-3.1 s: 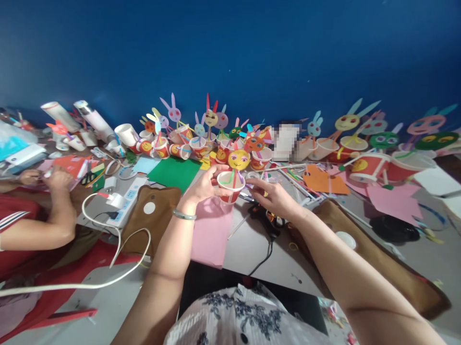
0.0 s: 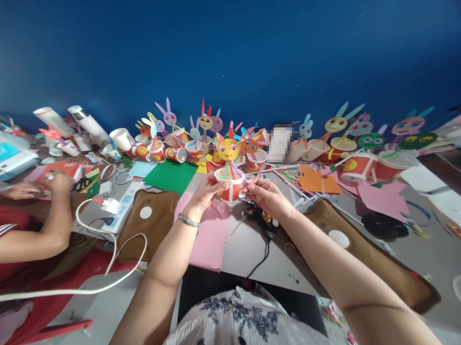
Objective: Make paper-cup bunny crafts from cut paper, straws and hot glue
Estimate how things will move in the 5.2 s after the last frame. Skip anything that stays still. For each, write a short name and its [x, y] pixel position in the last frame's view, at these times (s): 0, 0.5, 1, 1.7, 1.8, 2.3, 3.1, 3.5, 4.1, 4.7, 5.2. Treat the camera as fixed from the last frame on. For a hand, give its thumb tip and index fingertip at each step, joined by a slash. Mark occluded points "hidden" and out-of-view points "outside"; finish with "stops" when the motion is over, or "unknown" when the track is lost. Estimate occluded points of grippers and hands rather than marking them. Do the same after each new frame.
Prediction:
yellow-faced paper-cup bunny with red ears: [230, 177] [230, 176] [230, 176] [229, 175] [230, 177] [234, 178] [238, 162] [210, 161] [203, 161] stops
left hand: [231, 185]/[232, 173] [232, 184]/[231, 172] [234, 185]/[232, 172] [235, 184]/[230, 171] [235, 187]/[231, 173] [237, 192]/[233, 171] [227, 188]/[228, 190] [234, 197]/[231, 200] stops
right hand: [248, 186]/[248, 186] [248, 183]/[251, 187] [245, 185]/[247, 187] [245, 189]/[245, 183] [243, 190]/[242, 181] [244, 191]/[242, 191] [246, 175]/[244, 175] [216, 168]/[217, 170] [209, 166]/[209, 169] [208, 164]/[210, 167] [210, 165]/[209, 162]

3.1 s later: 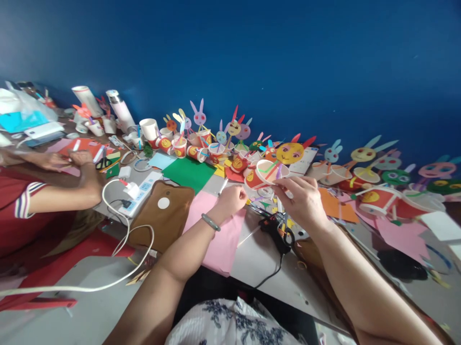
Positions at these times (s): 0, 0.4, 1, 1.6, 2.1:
yellow-faced paper-cup bunny with red ears: [267, 172] [235, 165] [225, 164] stops
left hand: [245, 195]/[245, 198] [250, 205]/[246, 208] stops
right hand: [273, 186]/[270, 185] [241, 174]/[240, 175] [230, 170]/[229, 173] [229, 168]/[229, 171] [231, 169]/[230, 167]

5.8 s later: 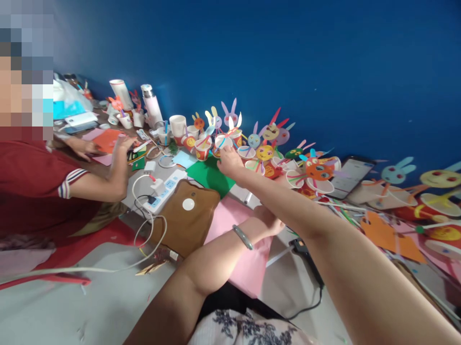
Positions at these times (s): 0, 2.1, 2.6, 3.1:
right hand: [219, 160]/[219, 155] [217, 155]/[213, 154] [215, 166]/[209, 164] [261, 288]/[255, 291]

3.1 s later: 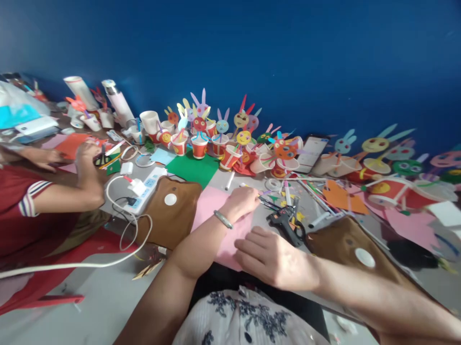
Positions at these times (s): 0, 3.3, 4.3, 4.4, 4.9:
orange paper sheet: [344, 197] [260, 214] [241, 207] [243, 209] [248, 204]
left hand: [262, 197]/[257, 202] [268, 194]/[248, 172] [236, 199]/[240, 191] [237, 196]/[237, 195] [241, 193]/[237, 192]
right hand: [240, 259]/[237, 263] [275, 229]/[269, 232] [298, 253]/[294, 254] [301, 257]/[298, 259] [285, 236]/[287, 222]

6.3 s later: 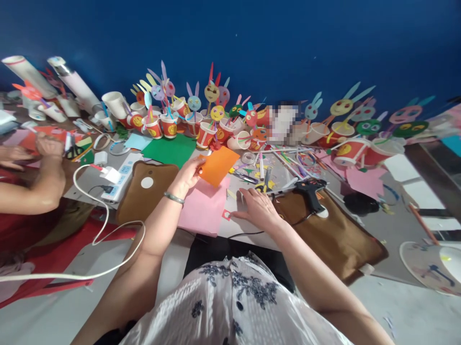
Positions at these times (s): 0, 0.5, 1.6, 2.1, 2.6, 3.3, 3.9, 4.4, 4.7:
orange paper sheet: [219, 166] hidden [210, 195] stops
yellow utility knife: [245, 177] [245, 177] [245, 177] [245, 177] [245, 177] [245, 177] [227, 167] [225, 162] [223, 162]
small red paper scrap with a hole: [226, 215] [231, 202] stops
plain paper cup: [240, 140] [240, 140] [236, 144] [234, 137] [236, 133] [238, 129] [238, 141] stops
right hand: [231, 212]/[237, 196] [236, 197]/[236, 200] [232, 163]/[228, 157] [228, 149]/[224, 144] unknown

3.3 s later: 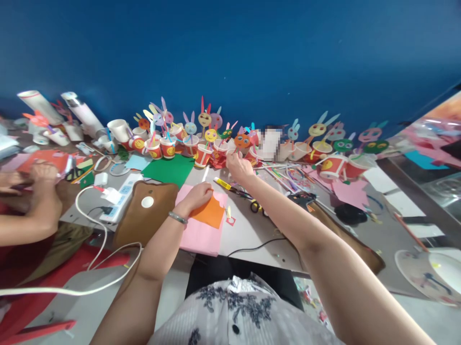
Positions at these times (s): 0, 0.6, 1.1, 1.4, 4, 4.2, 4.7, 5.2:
orange paper sheet: [209, 212] [208, 213] [206, 210] [206, 211] [207, 200] [199, 196] stops
yellow utility knife: [225, 185] [224, 184] [222, 180] [220, 179] [265, 180] stops
small red paper scrap with a hole: [231, 220] [231, 220] [231, 220] [231, 220] [231, 220] [233, 225] [236, 236] [236, 235]
plain paper cup: [232, 149] [233, 160] stops
left hand: [209, 192]/[211, 195] [209, 193]/[211, 197] [206, 189]/[207, 194] [206, 191]/[207, 195] [205, 177]/[197, 186] [198, 174]/[191, 182] stops
right hand: [232, 165]/[229, 155] [229, 191]/[232, 187] [229, 183]/[229, 181] [222, 184]/[224, 181] [240, 223]/[232, 219] [229, 229]/[221, 213] [244, 231]/[234, 228] [236, 235]/[244, 230]

